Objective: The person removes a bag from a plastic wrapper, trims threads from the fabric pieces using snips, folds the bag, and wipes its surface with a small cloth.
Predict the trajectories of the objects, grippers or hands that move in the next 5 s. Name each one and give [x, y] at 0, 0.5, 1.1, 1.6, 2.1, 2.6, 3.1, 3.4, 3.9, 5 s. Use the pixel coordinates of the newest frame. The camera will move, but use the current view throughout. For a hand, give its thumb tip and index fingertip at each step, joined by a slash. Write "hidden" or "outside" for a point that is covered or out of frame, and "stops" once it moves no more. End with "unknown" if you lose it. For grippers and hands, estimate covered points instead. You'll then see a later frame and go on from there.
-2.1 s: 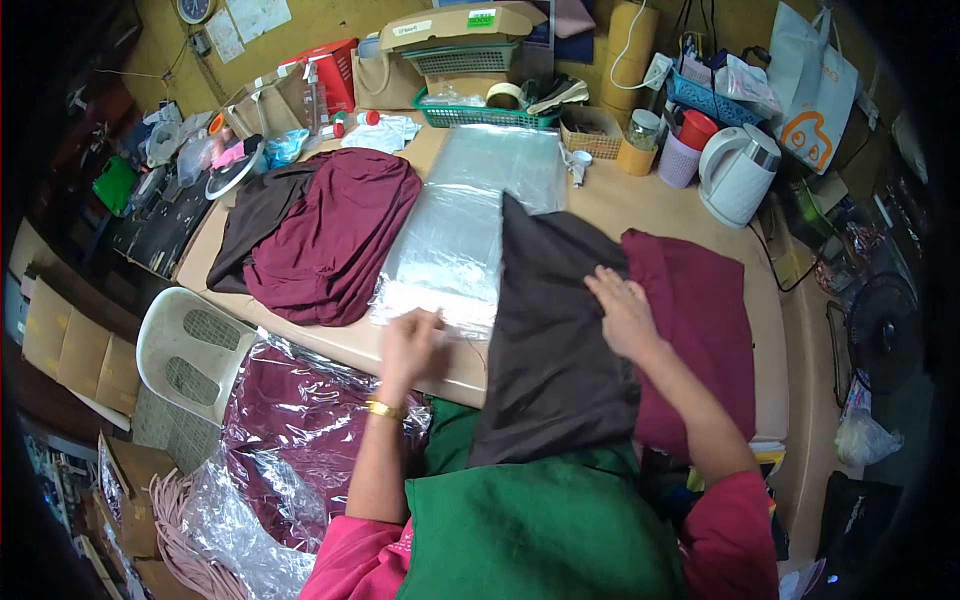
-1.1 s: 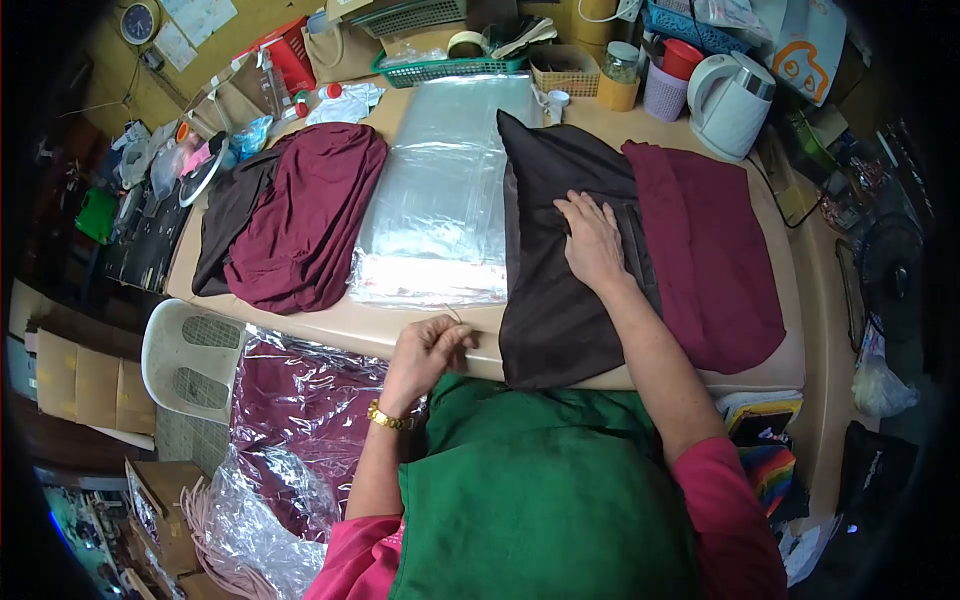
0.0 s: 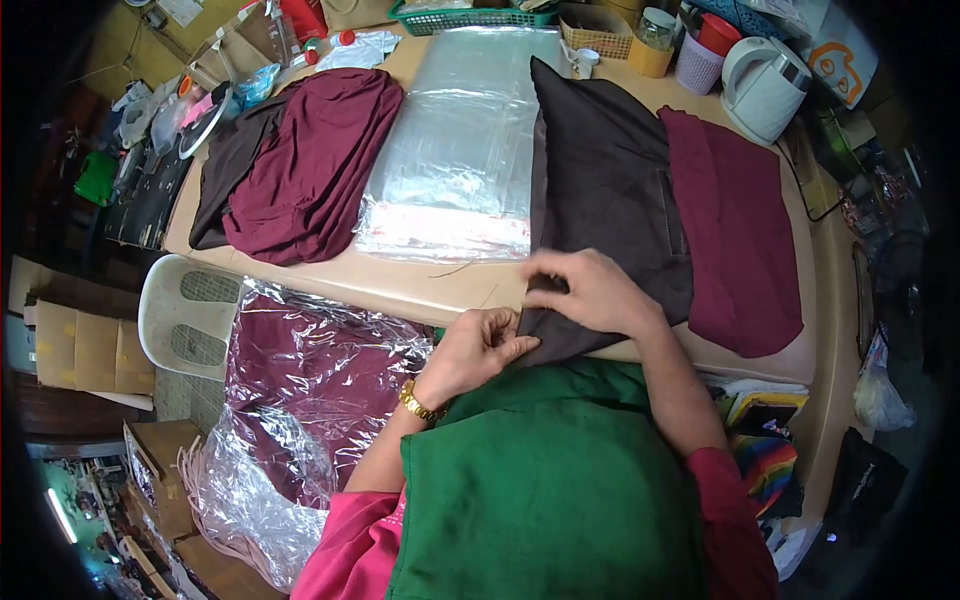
maroon shoulder bag with dark lining: [660, 222] [661, 213] [656, 214] [657, 217] [656, 217] [652, 237] [652, 231] [639, 238] [371, 60] [469, 227]
black thread snips: [549, 282] [575, 256] [541, 282] [498, 313] hidden hidden hidden [651, 80] stops
left hand: [528, 340]/[521, 345] [522, 310]/[517, 287] [470, 301]/[482, 299] [474, 305]/[487, 312] [414, 308]/[419, 312] [476, 318]/[457, 337] [480, 366]/[477, 368] [459, 334]/[469, 313] [688, 191]/outside unknown
right hand: [534, 290]/[530, 274] [553, 247]/[565, 245] [555, 270]/[562, 243] [527, 312]/[535, 322] [581, 257]/[599, 220] [601, 313]/[599, 273] [591, 73]/[612, 50] [550, 106]/[553, 99] unknown

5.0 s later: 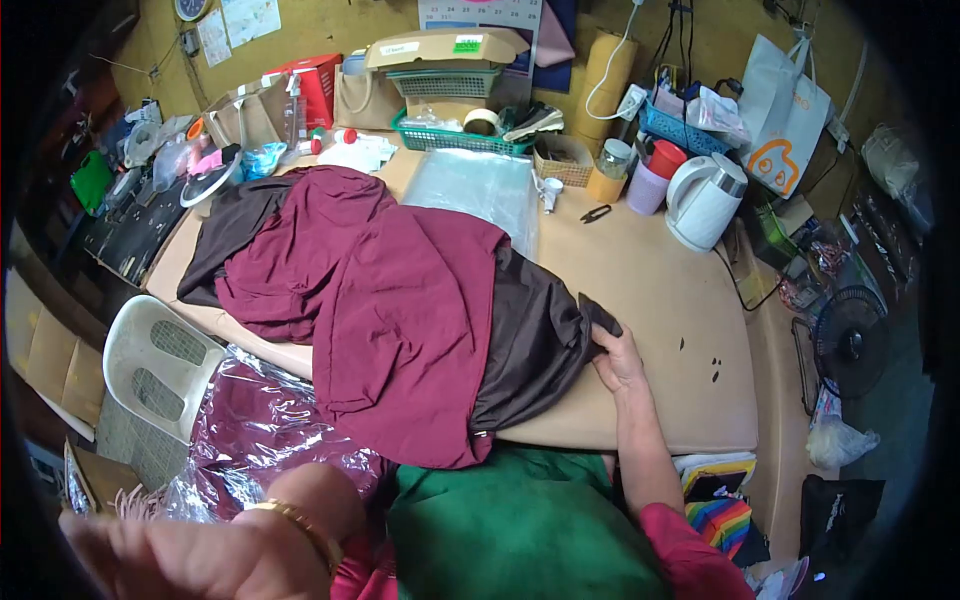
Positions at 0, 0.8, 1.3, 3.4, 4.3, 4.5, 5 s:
maroon shoulder bag with dark lining: [442, 333] [479, 269] [460, 318] [537, 218] [545, 324] [548, 326] [535, 323]
left hand: outside/[191, 580] [424, 265]/[446, 249] [408, 289]/[424, 275] [497, 315]/[483, 276] [524, 399]/[529, 383] [537, 397]/[539, 383] [559, 365]/[562, 352]
right hand: [590, 323]/[584, 305] [547, 322]/[546, 191] [508, 384]/[504, 362] [668, 218]/[672, 188] [536, 414]/[544, 391] [536, 423]/[544, 392] [510, 433]/[521, 410]

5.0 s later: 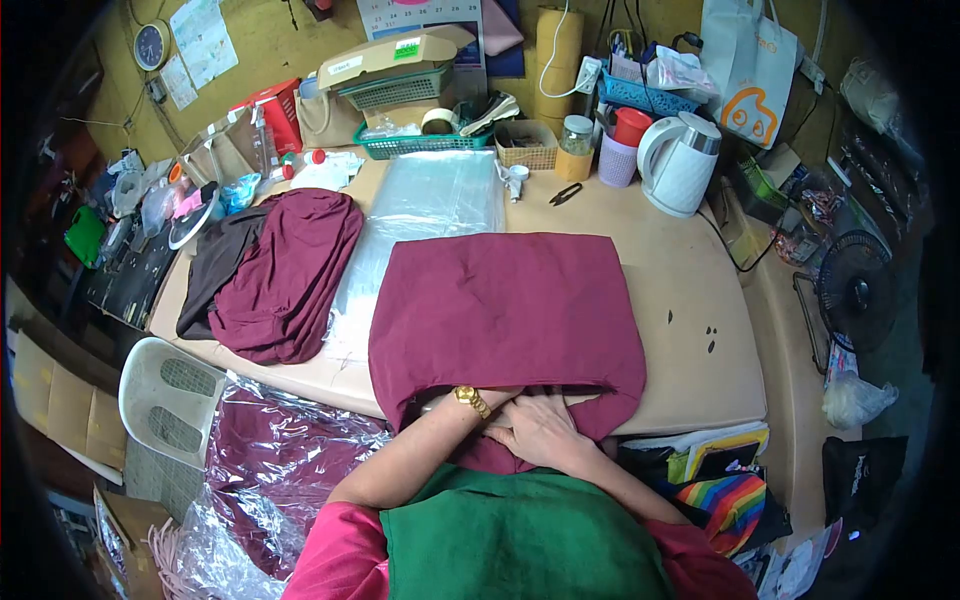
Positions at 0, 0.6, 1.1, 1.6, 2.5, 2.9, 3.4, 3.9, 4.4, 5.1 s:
maroon shoulder bag with dark lining: [506, 315] [497, 319] [493, 315] [497, 327] [502, 278] [504, 285] [523, 287] [547, 286] [554, 293] [514, 296]
left hand: [535, 355]/[539, 341] [528, 337]/[528, 318] [518, 352]/[520, 338] [455, 458]/[482, 437] [423, 368]/[414, 351] [424, 371]/[411, 373] [443, 374]/[430, 377] [479, 378]/[469, 384] [476, 390]/[464, 388] [400, 385]/[395, 381]
right hand: [490, 429]/[501, 404] [516, 429]/[537, 384] [515, 435]/[533, 386] [554, 431]/[559, 413] [569, 336]/[571, 324] [584, 334]/[590, 304] [567, 342]/[567, 332] [487, 392]/[496, 382] [493, 392]/[507, 394] [642, 338]/[652, 335]

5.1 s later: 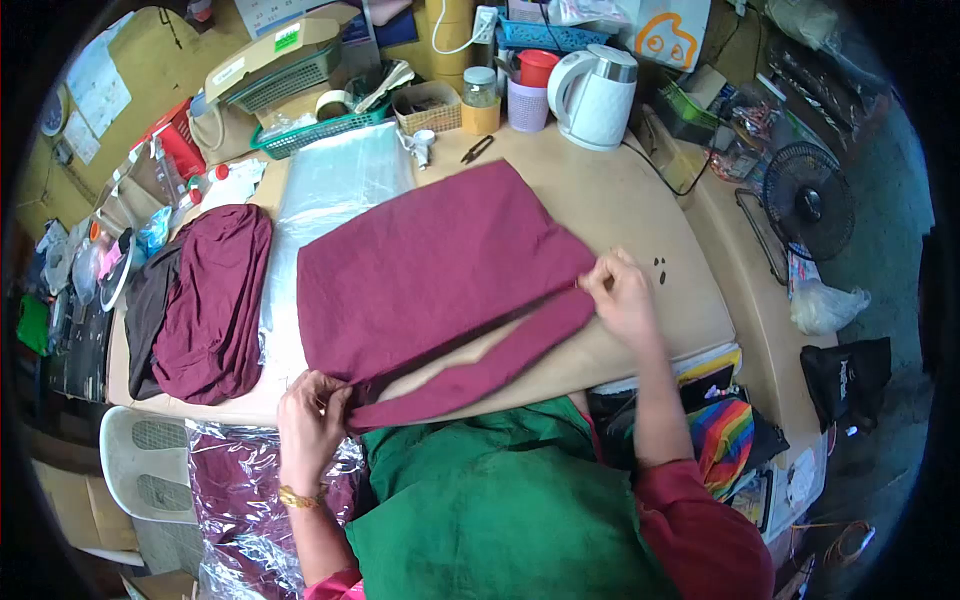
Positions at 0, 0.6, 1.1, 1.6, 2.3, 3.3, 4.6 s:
maroon shoulder bag with dark lining: [435, 270] [434, 277] [454, 243] [437, 256] [428, 250] [416, 259] [398, 264]
left hand: [340, 394]/[334, 392] [291, 241]/[295, 256] [434, 384]/[418, 343] [386, 357]/[372, 354] [480, 324]/[460, 336] [502, 301]/[479, 322] [497, 306]/[467, 324]
right hand: [586, 284]/[596, 280] [513, 172]/[520, 176] [517, 359]/[514, 328] [517, 319]/[531, 325] [491, 346]/[478, 339] [535, 319]/[532, 324] [524, 303]/[507, 303]

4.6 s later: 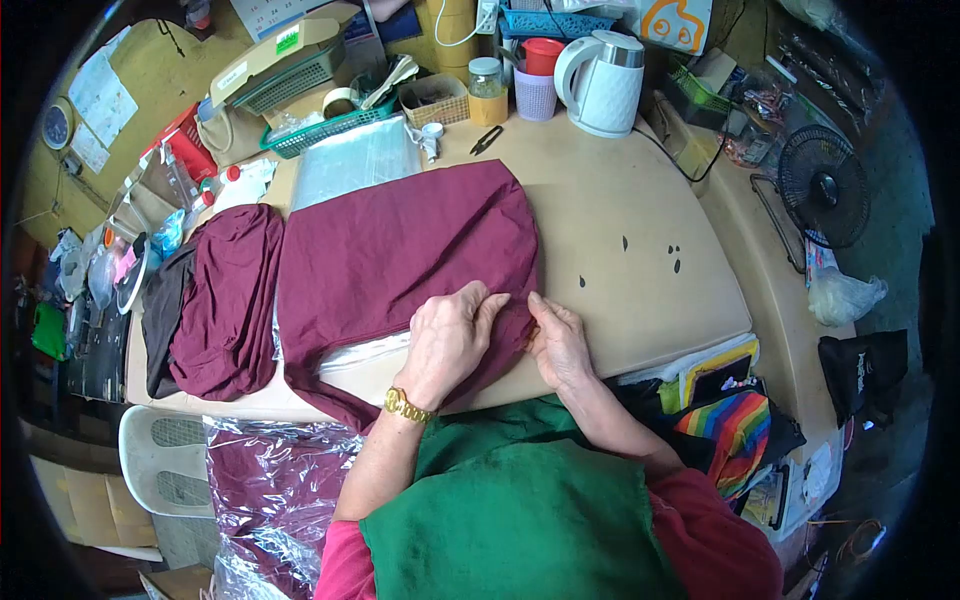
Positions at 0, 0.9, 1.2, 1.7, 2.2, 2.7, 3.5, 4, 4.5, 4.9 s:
maroon shoulder bag with dark lining: [405, 258] [395, 257] [394, 251] [394, 250] [406, 238] [412, 238] [372, 249] [374, 248] [418, 295] [426, 317]
left hand: [504, 298]/[475, 317] [491, 329]/[452, 334] [485, 289]/[464, 310] [486, 308]/[453, 298] [469, 352]/[440, 353] [472, 345]/[441, 347] [447, 391]/[459, 367] [356, 324]/[395, 307] [290, 372]/[289, 376] [323, 269]/[324, 269]
right hand: [534, 294]/[517, 294] [511, 286]/[500, 302] [510, 293]/[500, 299] [498, 287]/[476, 286] [532, 232]/[515, 228] [544, 231]/[523, 247] [419, 243]/[468, 247] [473, 285]/[496, 271] [525, 184]/[535, 163] [538, 245]/[535, 232]

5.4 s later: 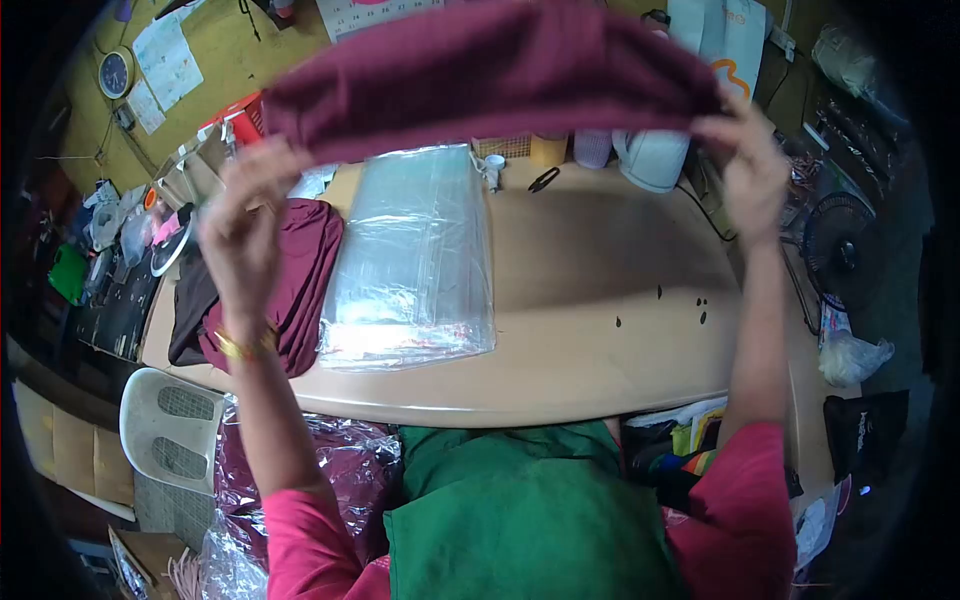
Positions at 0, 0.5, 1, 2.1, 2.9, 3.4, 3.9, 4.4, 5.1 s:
maroon shoulder bag with dark lining: [492, 75] [502, 283] [502, 311] [512, 322] [512, 317] [513, 344] [509, 335] [510, 330] [519, 333]
left hand: [289, 182]/[298, 165] [408, 329]/[376, 286] [387, 301]/[384, 299] [406, 379]/[411, 366] [464, 340]/[444, 298] [469, 328]/[447, 301] [381, 264]/[405, 254] [414, 248]/[428, 269] [468, 235]/[493, 240]
right hand: [734, 156]/[704, 120] [625, 318]/[632, 305] [619, 277]/[621, 285] [631, 360]/[630, 354] [554, 333]/[568, 290] [567, 302]/[574, 284] [626, 244]/[595, 250] [611, 245]/[589, 245] [575, 229]/[579, 243]

